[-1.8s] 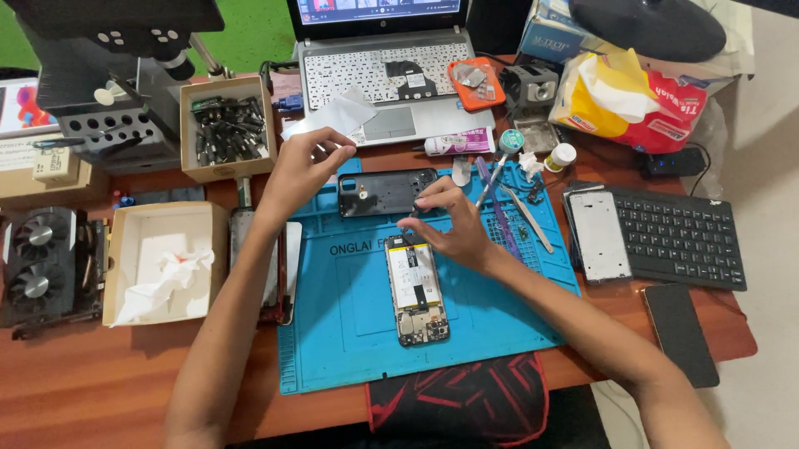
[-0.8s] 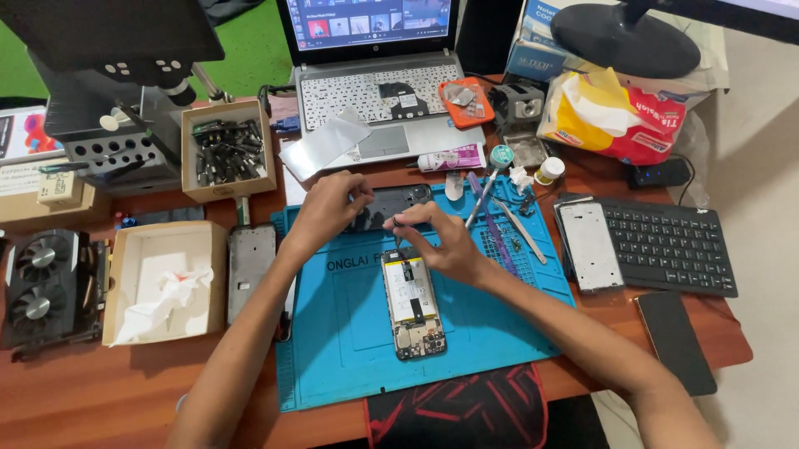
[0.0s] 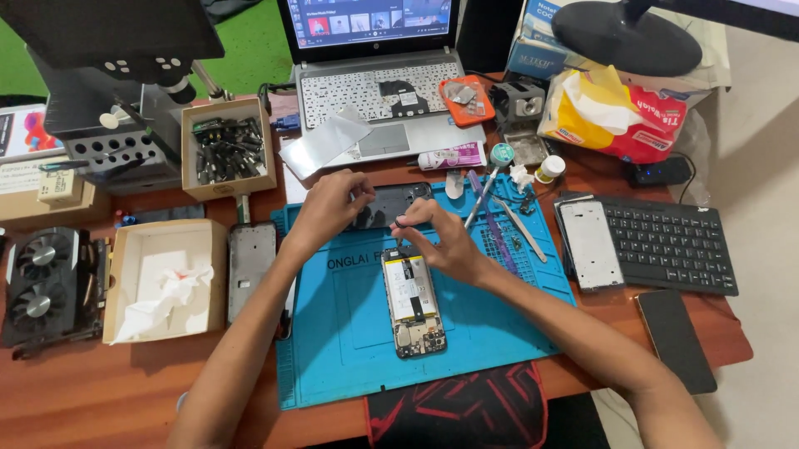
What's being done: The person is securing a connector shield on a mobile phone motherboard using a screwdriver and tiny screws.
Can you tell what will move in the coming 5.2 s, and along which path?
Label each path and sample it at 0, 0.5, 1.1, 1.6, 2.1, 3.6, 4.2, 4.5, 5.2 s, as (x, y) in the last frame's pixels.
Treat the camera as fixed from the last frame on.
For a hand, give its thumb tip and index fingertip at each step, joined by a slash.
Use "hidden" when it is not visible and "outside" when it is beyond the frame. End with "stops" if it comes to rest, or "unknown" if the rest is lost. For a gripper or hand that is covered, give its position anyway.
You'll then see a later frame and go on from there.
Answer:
precision screwdriver: (398, 231) (402, 227) (434, 182) (431, 183) (444, 176) (446, 182) (433, 234) stops
left hand: (370, 198)/(371, 198) (367, 198)/(369, 194) (383, 210)/(380, 207) (382, 205)/(376, 205) (399, 202)/(400, 195) (408, 199)/(402, 190) (396, 237)/(370, 249) (401, 243)/(376, 249) (403, 244)/(374, 258)
right hand: (400, 229)/(400, 224) (401, 226)/(404, 210) (432, 184)/(442, 162) (428, 188)/(436, 167) (448, 170)/(465, 145) (448, 184)/(469, 165) (439, 228)/(439, 217) (435, 231)/(436, 221) (430, 234)/(431, 227)

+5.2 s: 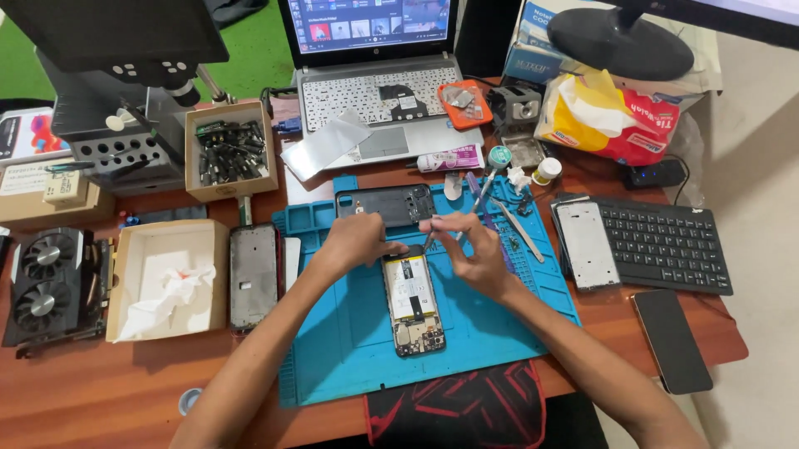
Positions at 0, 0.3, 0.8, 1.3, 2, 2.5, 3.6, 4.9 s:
precision screwdriver: (432, 233) (432, 234) (435, 233) (430, 233) (431, 233) (433, 226) (447, 213) (467, 197)
left hand: (402, 245)/(373, 259) (396, 248)/(372, 257) (377, 236)/(362, 240) (338, 193)/(337, 193) (346, 198)/(347, 200) (359, 207)/(360, 207) (395, 212)/(390, 216) (418, 218)/(410, 211)
right hand: (428, 234)/(430, 227) (433, 234)/(436, 230) (435, 230)/(437, 224) (428, 237)/(437, 233) (427, 233)/(431, 224) (430, 232)/(432, 210) (440, 221)/(453, 189) (481, 191)/(488, 185)

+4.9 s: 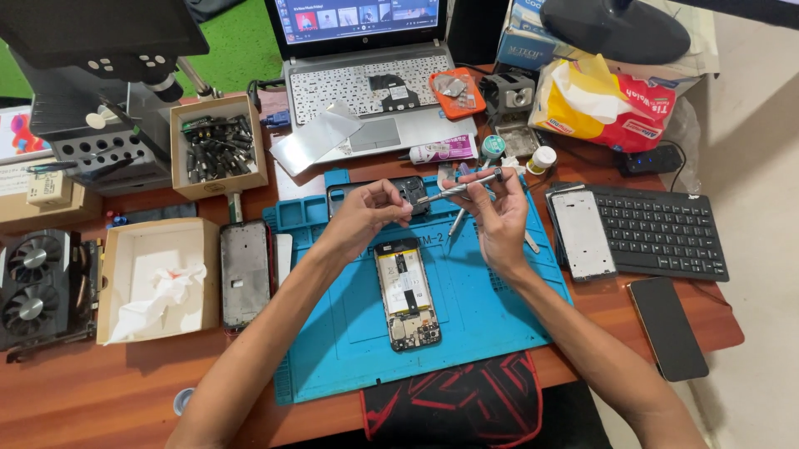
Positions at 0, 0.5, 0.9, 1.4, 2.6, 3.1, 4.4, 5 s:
precision screwdriver: (459, 188) (441, 183) (384, 225) (376, 229) (376, 230) (375, 228) (424, 187) (423, 185)
left hand: (410, 211)/(402, 204) (375, 163)/(378, 163) (263, 125)/(285, 130) (263, 126)/(285, 131) (263, 127)/(281, 129) (271, 128)/(287, 130) (385, 276)/(441, 269) (394, 290)/(419, 277)
right hand: (473, 182)/(480, 176) (435, 189)/(452, 163) (390, 225)/(386, 207) (381, 225)/(377, 213) (378, 227)/(375, 217) (376, 222)/(369, 209) (407, 208)/(422, 182) (411, 207)/(414, 181)

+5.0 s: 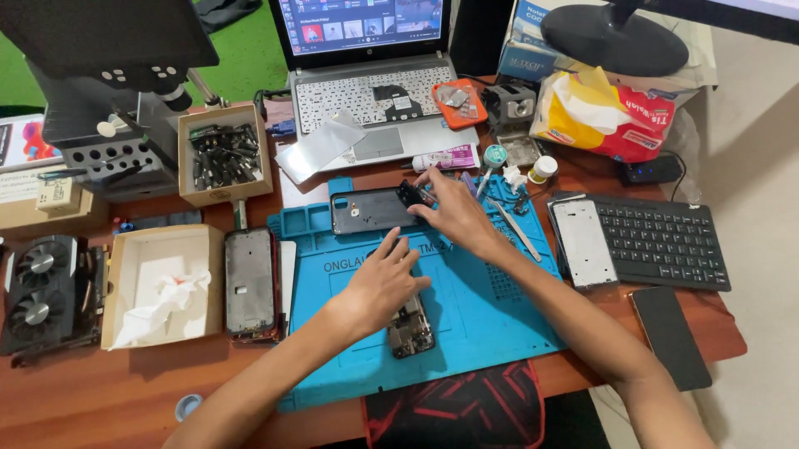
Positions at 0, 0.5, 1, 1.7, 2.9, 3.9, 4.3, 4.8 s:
precision screwdriver: (427, 193) (432, 186) (458, 160) (453, 164) (440, 192) (465, 159) (464, 163) (459, 174)
opened phone with exposed battery: (406, 306) (403, 294) (428, 255) (406, 254) (404, 258) (407, 263) stops
black motherboard shield cover: (412, 195) (411, 190) (427, 168) (425, 172) (416, 211) (436, 177) (434, 189) (437, 197)
left hand: (398, 297)/(422, 285) (394, 299)/(407, 297) (438, 247)/(446, 220) (407, 241)/(405, 217) (405, 239)/(407, 221) (385, 224)/(396, 247) (394, 237)/(405, 232) (396, 237)/(408, 229)
right hand: (414, 216)/(418, 189) (416, 204)/(431, 201) (431, 176)/(441, 166) (433, 170)/(430, 166) (420, 206)/(414, 190) (440, 172)/(437, 156) (435, 182)/(435, 174) (431, 183)/(430, 174)

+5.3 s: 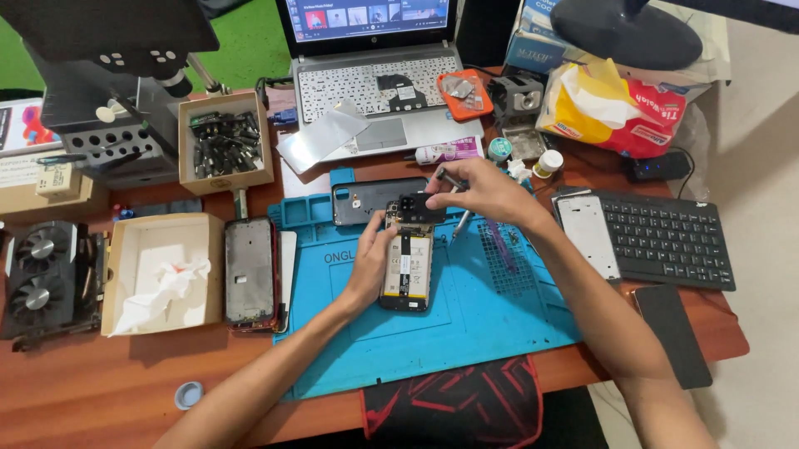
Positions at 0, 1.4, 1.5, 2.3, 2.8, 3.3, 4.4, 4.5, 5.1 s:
precision screwdriver: (451, 181) (437, 198) (440, 191) (430, 200) (436, 202) (440, 204) (466, 169) stops
black motherboard shield cover: (421, 208) (409, 226) (409, 224) (410, 229) (409, 228) (428, 234) (435, 243) stops
left hand: (393, 230)/(406, 223) (397, 223)/(402, 211) (389, 220)/(409, 227) (406, 228)/(414, 223) (410, 231)/(403, 205) (425, 240)/(421, 229) (424, 279)/(436, 252) stops
right hand: (428, 209)/(429, 197) (413, 222)/(424, 207) (413, 223)/(430, 209) (408, 219)/(410, 220) (419, 226)/(418, 219) (424, 224)/(435, 224) (440, 183)/(447, 192) stops

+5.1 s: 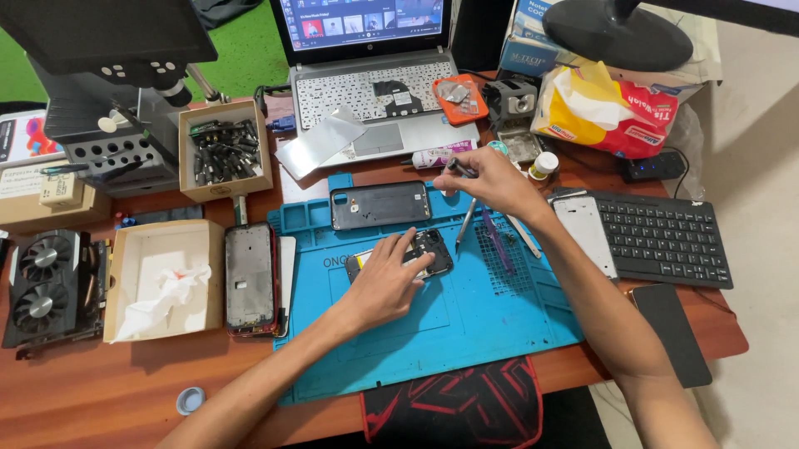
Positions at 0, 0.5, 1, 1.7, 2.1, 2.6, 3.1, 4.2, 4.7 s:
precision screwdriver: (461, 168) (446, 166) (442, 154) (436, 162) (434, 165) (428, 170) (402, 193) stops
left hand: (419, 281)/(434, 260) (420, 283)/(436, 262) (419, 283)/(433, 263) (423, 281)/(434, 262) (418, 281)/(434, 262) (416, 290)/(431, 263) (376, 242)/(367, 246) (373, 216)/(374, 214) (373, 219)/(375, 218)
right hand: (433, 184)/(441, 190) (447, 178)/(437, 178) (427, 167)/(424, 155) (428, 163)/(426, 152) (429, 163)/(427, 153) (422, 168)/(422, 158) (400, 188)/(400, 178) stops

